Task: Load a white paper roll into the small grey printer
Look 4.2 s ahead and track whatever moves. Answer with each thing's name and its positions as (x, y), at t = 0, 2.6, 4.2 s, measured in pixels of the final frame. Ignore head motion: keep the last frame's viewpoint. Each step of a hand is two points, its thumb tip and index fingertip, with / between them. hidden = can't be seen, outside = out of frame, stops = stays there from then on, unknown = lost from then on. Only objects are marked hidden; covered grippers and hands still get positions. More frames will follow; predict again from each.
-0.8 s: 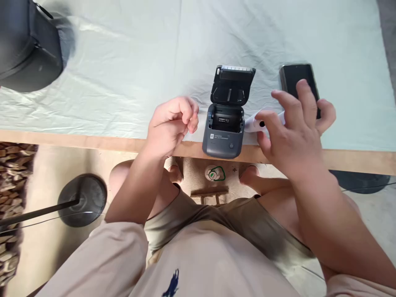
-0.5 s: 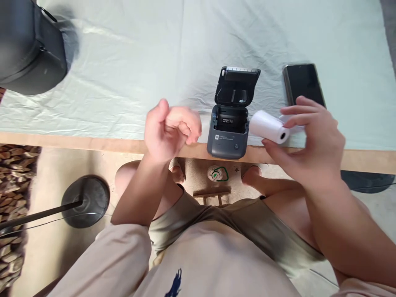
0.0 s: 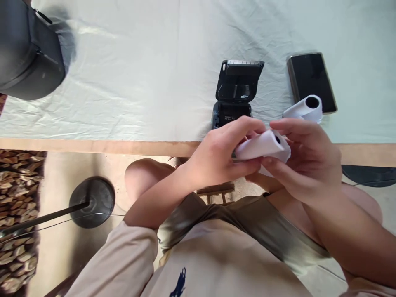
small grey printer: (233, 113) (241, 125) (252, 124)
white paper roll with narrow core: (261, 147) (296, 92) (252, 135)
left hand: (266, 165)/(268, 142) (217, 122)/(220, 129) (252, 148)/(230, 98)
right hand: (256, 161)/(265, 133) (274, 105)/(302, 98) (303, 92)/(316, 44)

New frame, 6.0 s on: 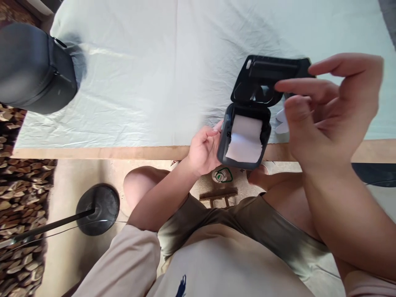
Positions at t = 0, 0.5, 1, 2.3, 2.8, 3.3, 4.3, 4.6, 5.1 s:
small grey printer: (246, 128) (244, 133) (240, 130) (242, 128) (246, 129) (242, 127) (240, 136) (242, 134) (244, 134)
white paper roll with narrow core: (246, 134) (248, 136) outside hidden (362, 92) stops
white paper roll with wide core: (282, 120) (282, 120) (282, 120) (329, 83) (256, 119) (242, 136) (236, 155) (240, 153) (240, 152)
left hand: (218, 130)/(227, 130) (223, 128)/(238, 122) (205, 118)/(231, 116) (208, 117)/(231, 123) (240, 135)/(235, 120) (243, 139)/(235, 123) (230, 123)/(236, 118) (219, 113)/(236, 119) (221, 115)/(236, 121)
right hand: (285, 98)/(290, 88) (246, 129)/(256, 126) (394, 63)/(390, 45) (302, 103)/(383, 36) (254, 125)/(245, 105) (250, 149)/(256, 138) (237, 135)/(241, 108) (251, 124)/(251, 102) (252, 148)/(254, 108)

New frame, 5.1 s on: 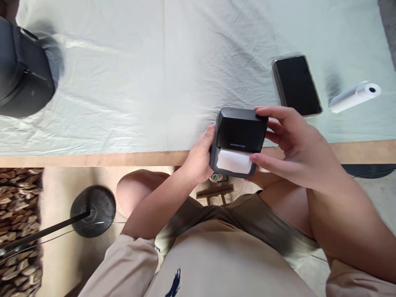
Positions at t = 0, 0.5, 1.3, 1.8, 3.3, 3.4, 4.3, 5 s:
small grey printer: (239, 141) (247, 139) (246, 143) (246, 144) (224, 124) (224, 124) (230, 126) (232, 129)
white paper roll with narrow core: (355, 97) (355, 97) (355, 97) (355, 97) (342, 93) (343, 91) hidden (236, 120)
white paper roll with wide core: (235, 160) (247, 144) (248, 145) (249, 149) (280, 121) stops
left hand: (215, 120)/(230, 126) (236, 141)/(236, 131) (243, 148)/(239, 129) (245, 150)/(239, 129) (211, 132)/(218, 115) (211, 132)/(218, 114) (220, 135)/(219, 121) (227, 138)/(223, 118)
right hand: (247, 157)/(249, 116) (279, 124)/(290, 122) (259, 137)/(254, 127) (256, 142)/(253, 134) (317, 105)/(352, 78) (318, 105)/(352, 78) unknown

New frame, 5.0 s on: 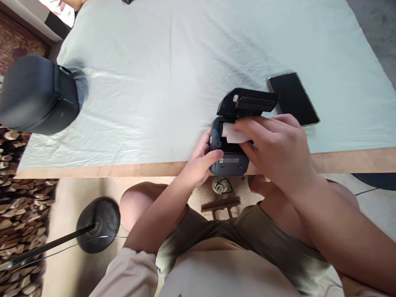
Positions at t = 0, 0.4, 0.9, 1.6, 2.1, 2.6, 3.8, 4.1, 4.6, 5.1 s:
small grey printer: (231, 140) (227, 139) (228, 148) (226, 150) (234, 147) (234, 151) (234, 143) (234, 144) (228, 148) (227, 146)
white paper roll with narrow core: (234, 132) (224, 150) (226, 169) (222, 170) (235, 154) (238, 155) (354, 112) stops
white paper roll with wide core: (273, 132) (273, 132) (273, 132) (273, 132) (273, 132) (273, 132) (273, 132) (267, 130) (230, 148) (221, 155)
left hand: (226, 148)/(222, 130) (227, 148)/(219, 135) (221, 159)/(213, 120) (201, 128)/(218, 136) (218, 140)/(227, 136) (231, 150)/(232, 138) (221, 139)/(225, 133) (221, 140)/(224, 134) (223, 143)/(226, 134) (219, 140)/(224, 132)
right hand: (249, 131)/(238, 136) (228, 161)/(237, 161) (232, 152)/(239, 119) (228, 156)/(233, 117) (256, 136)/(268, 128) (245, 152)/(241, 146) (282, 133)/(299, 113) (260, 131)/(262, 114) (244, 142)/(237, 132) (240, 141)/(229, 135)

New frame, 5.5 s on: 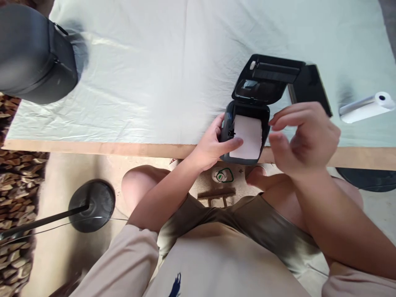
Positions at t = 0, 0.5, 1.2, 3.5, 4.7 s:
small grey printer: (246, 126) (248, 132) (246, 137) (251, 129) (251, 126)
white paper roll with wide core: (246, 134) (250, 152) (245, 157) (350, 137) (322, 141)
left hand: (251, 135)/(237, 117) (249, 148)/(219, 98) (238, 119)/(243, 116) (238, 112)/(244, 126) (234, 115)/(246, 117)
right hand: (264, 136)/(268, 134) (277, 112)/(272, 97) (247, 142)/(252, 106) (340, 111)/(313, 100) (313, 147)/(332, 122)

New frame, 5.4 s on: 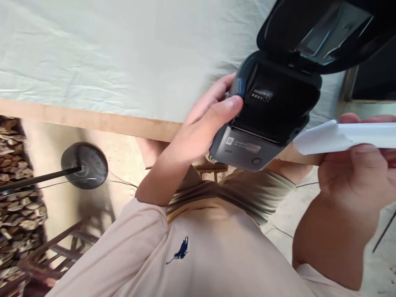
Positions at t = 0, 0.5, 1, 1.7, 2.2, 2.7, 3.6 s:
small grey printer: (267, 103) (261, 110) (260, 112) (262, 107) (263, 106) (260, 104) (257, 100)
white paper roll with narrow core: outside outside outside outside outside hidden (246, 135)
white paper roll with wide core: (346, 136) (351, 140) (342, 128) (329, 113) (329, 113) hidden hidden
left hand: (239, 89)/(261, 93) (240, 88)/(254, 92) (243, 86)/(253, 86) (235, 85)/(251, 91) (236, 87)/(250, 76) (237, 87)/(251, 84) (264, 110)/(247, 80)
right hand: (352, 158)/outside (336, 161)/outside (310, 157)/outside unknown

